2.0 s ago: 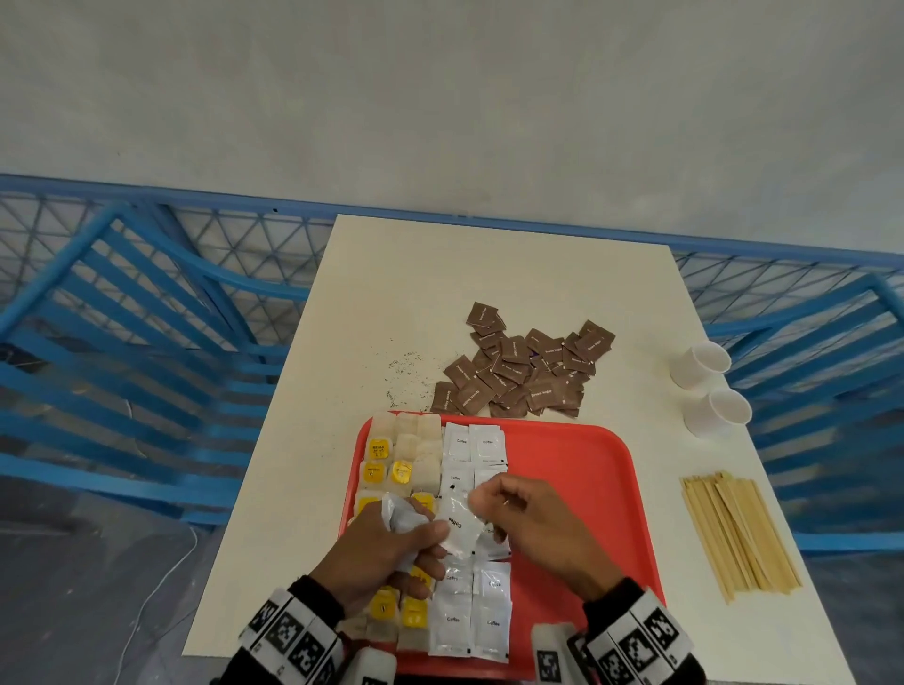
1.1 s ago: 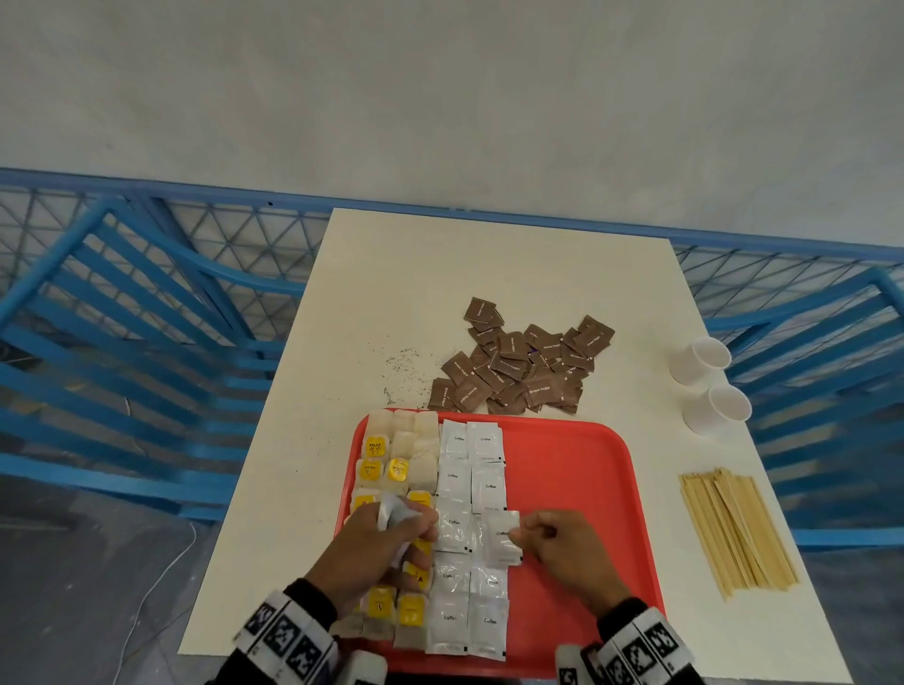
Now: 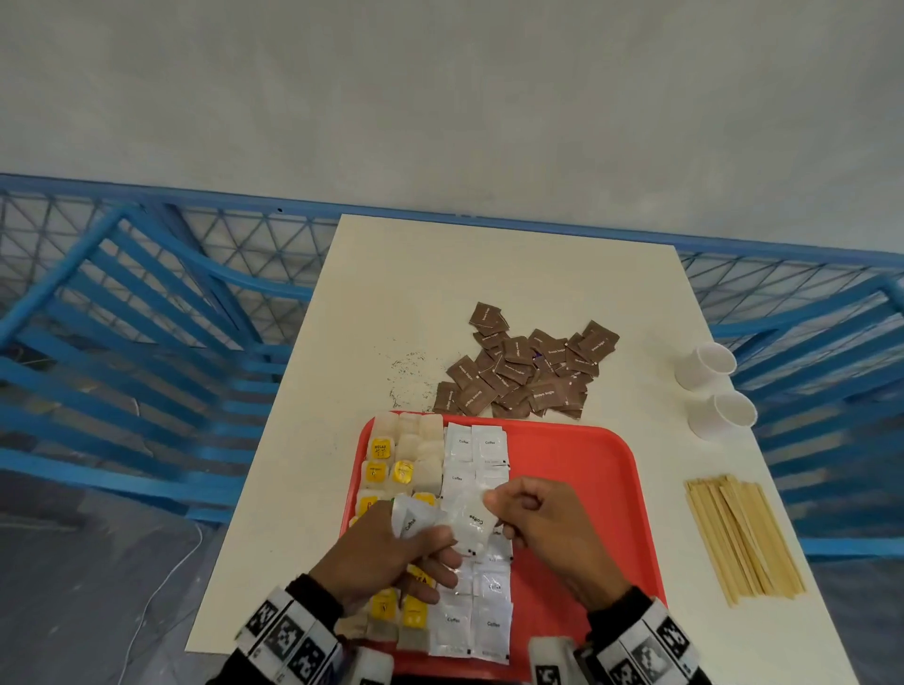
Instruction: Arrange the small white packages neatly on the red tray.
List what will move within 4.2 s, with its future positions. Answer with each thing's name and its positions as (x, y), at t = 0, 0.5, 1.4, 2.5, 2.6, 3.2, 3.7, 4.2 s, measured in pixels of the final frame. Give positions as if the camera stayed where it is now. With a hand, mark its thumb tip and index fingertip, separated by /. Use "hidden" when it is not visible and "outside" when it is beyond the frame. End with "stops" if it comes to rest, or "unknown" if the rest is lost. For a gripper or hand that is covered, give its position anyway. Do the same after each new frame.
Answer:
bunch of white packets: (411, 518) (449, 490) (406, 511) hidden hidden hidden hidden hidden
white coffee packet: (473, 524) (469, 524) (483, 499) hidden hidden hidden (496, 532) (496, 532)
white coffee packet: hidden hidden hidden (450, 521) (458, 514) (499, 530) (497, 583) (497, 580)
left hand: (452, 525)/(456, 544) (470, 494)/(470, 506) (434, 523)/(431, 542) (461, 531)/(464, 536) (446, 514)/(443, 523) (493, 535)/(478, 547) (469, 584)/(466, 567) (474, 582)/(473, 568)
right hand: (482, 496)/(488, 507) (467, 520)/(478, 507) (497, 492)/(500, 498) (457, 512)/(461, 517) (468, 506)/(474, 515) (505, 510)/(510, 513) (507, 577)/(519, 569) (518, 562)/(535, 561)

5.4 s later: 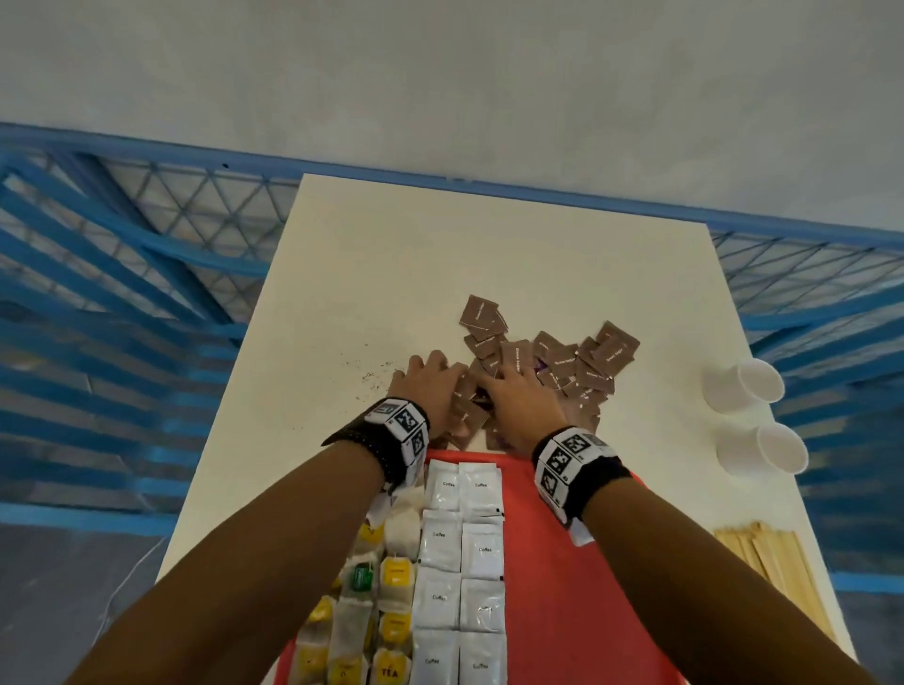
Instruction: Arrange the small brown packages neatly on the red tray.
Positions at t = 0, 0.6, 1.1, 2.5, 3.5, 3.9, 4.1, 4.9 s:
red plastic tray: (487, 579) (487, 579) (487, 579) (487, 579) (487, 579) (487, 579) (487, 579) (438, 587)
bunch of brown sugar packets: hidden (467, 368) (460, 543) (456, 655) (436, 623) (372, 610) (372, 610) (309, 617)
brown sugar packet: hidden hidden hidden outside outside (536, 510) (532, 511) (461, 510)
left hand: (462, 425)/(461, 372) (474, 365)/(461, 364) (464, 483)/(500, 481) (512, 659)/(493, 682) (484, 620)/(473, 654) (415, 608)/(407, 641) (414, 610)/(405, 644) (353, 597)/(353, 631)
right hand: (498, 406)/(480, 379) (571, 366)/(575, 353) (460, 548)/(460, 498) (555, 677)/(555, 656) (555, 616)/(553, 623) (537, 484)/(542, 494) (531, 485)/(545, 498) (615, 613)/(623, 612)

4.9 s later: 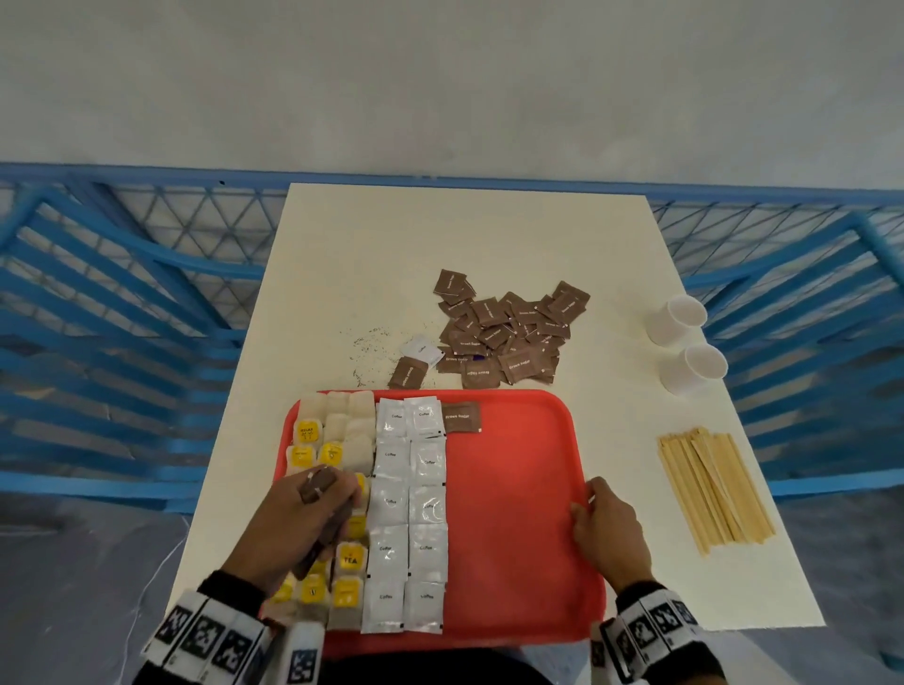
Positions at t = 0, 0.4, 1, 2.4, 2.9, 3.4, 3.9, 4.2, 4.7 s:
red plastic tray: (434, 516) (415, 512) (404, 517) stops
bunch of brown sugar packets: (322, 494) (370, 518) (384, 495) (351, 521) (395, 521) (410, 513) (391, 491) (373, 494) (389, 490)
brown sugar packet: hidden hidden (445, 471) (475, 414) stops
brown sugar packet: hidden hidden hidden hidden hidden (444, 484) (449, 471) (470, 456) (450, 485)
left hand: (355, 479)/(357, 506) (403, 511)/(400, 498) (435, 480)/(423, 496) (385, 488)/(389, 518) (378, 437)/(434, 484) (452, 492)/(446, 502) (428, 471)/(421, 467) (397, 462)/(413, 427) (424, 457)/(419, 481)
right hand: (577, 505)/(583, 503) (549, 500)/(561, 495) (470, 467)/(470, 482) (478, 406)/(484, 415) (426, 467)/(427, 462) (469, 476)/(473, 484) (474, 464)/(475, 463) (495, 458)/(484, 450) (471, 468)/(465, 465)

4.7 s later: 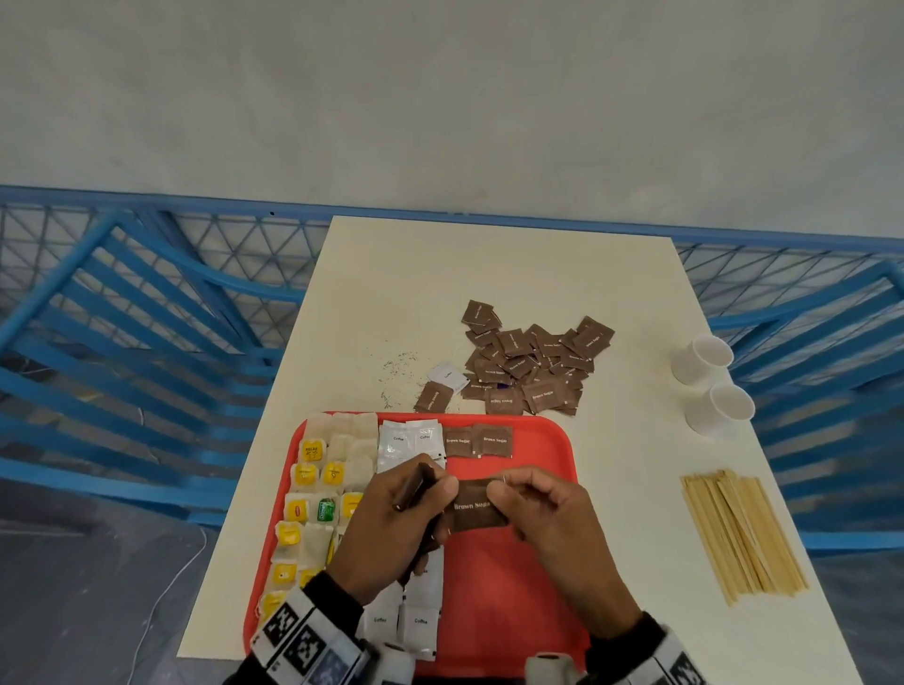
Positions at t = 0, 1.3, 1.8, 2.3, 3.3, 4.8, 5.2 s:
bunch of brown sugar packets: (417, 506) (369, 515) (434, 543) (446, 513) (430, 521) (430, 500) (442, 498)
brown sugar packet: (476, 504) (462, 473) stops
brown sugar packet: hidden hidden hidden (496, 497) (491, 501) (497, 475) (497, 475)
left hand: (451, 476)/(445, 500) (405, 492)/(402, 524) (479, 530)/(472, 561) (480, 464)/(476, 490) (473, 486)/(460, 505) (433, 481)/(448, 459) (438, 467)/(462, 459)
right hand: (496, 490)/(490, 487) (472, 474)/(486, 482) (438, 507)/(441, 506) (513, 457)/(522, 489) (514, 472)/(498, 479) (455, 500)/(479, 534) (501, 489)/(505, 526)

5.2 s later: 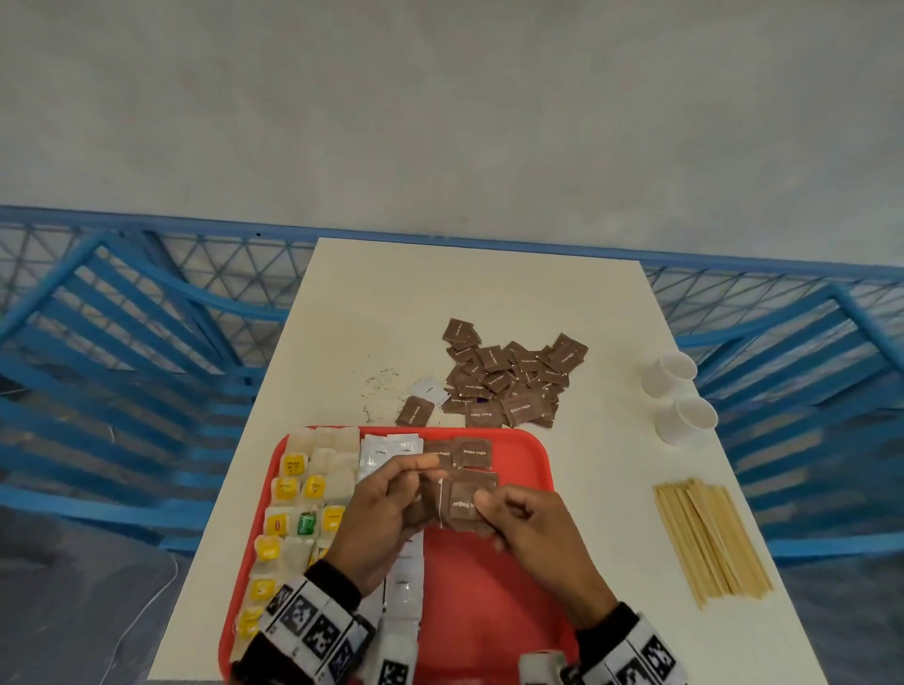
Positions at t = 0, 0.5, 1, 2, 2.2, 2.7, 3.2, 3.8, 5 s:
bunch of brown sugar packets: (421, 504) (414, 553) (408, 547) (391, 577) (380, 577) (381, 557) hidden hidden hidden
brown sugar packet: (470, 503) (461, 513) (461, 548) (433, 546) (422, 545) (429, 536) (444, 523) stops
brown sugar packet: hidden hidden hidden hidden hidden hidden (354, 583) (380, 559) (478, 518)
left hand: (418, 475)/(441, 466) (444, 516)/(426, 545) (450, 524)/(439, 538) (418, 538)/(416, 557) (409, 538)/(405, 561) (415, 510)/(403, 543) (381, 531)/(379, 564) (387, 501)/(394, 529) (451, 525)/(448, 517)
right hand: (478, 492)/(482, 529) (477, 480)/(472, 507) (459, 538)/(459, 526) (475, 508)/(483, 484) (480, 507)/(481, 485) (444, 523)/(446, 537) (452, 524)/(461, 537) (437, 499)/(464, 530) (491, 517)/(494, 530)

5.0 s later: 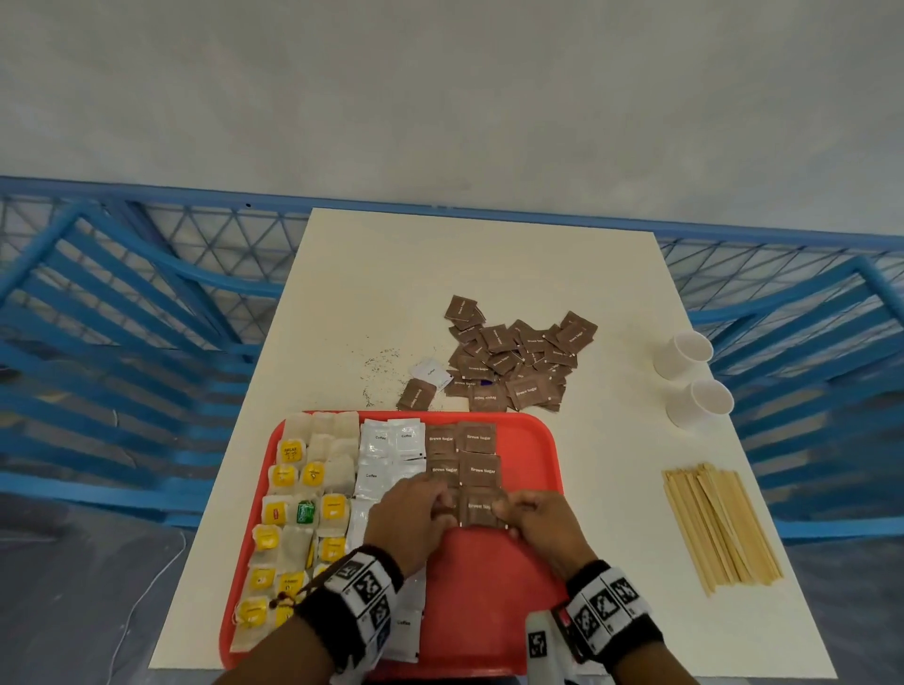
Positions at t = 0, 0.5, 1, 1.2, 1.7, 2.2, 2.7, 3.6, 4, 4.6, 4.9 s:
white coffee packet: (431, 374) (431, 374) (431, 374) (431, 374) (427, 364) (387, 420) (395, 613) (398, 583) hidden hidden hidden
handful of brown sugar packets: hidden hidden hidden hidden hidden hidden hidden hidden hidden (498, 359) (481, 348)
left hand: (454, 515)/(451, 507) (444, 505)/(451, 498) (410, 405)/(382, 427) (383, 393)/(353, 423) (361, 451)/(332, 479) (388, 427)/(371, 440) (351, 604)/(343, 609) (388, 570)/(383, 567) (427, 396)/(398, 409) (421, 395)/(419, 373) (412, 389)/(417, 382)
right hand: (496, 506)/(498, 519) (495, 506)/(507, 514) (491, 403)/(491, 419) (447, 374)/(453, 381) (433, 357)/(440, 364) (393, 394)/(395, 396) (405, 583)/(407, 589) (423, 533)/(424, 545) (504, 385)/(506, 392) (497, 358)/(504, 354) (481, 346)/(490, 338)

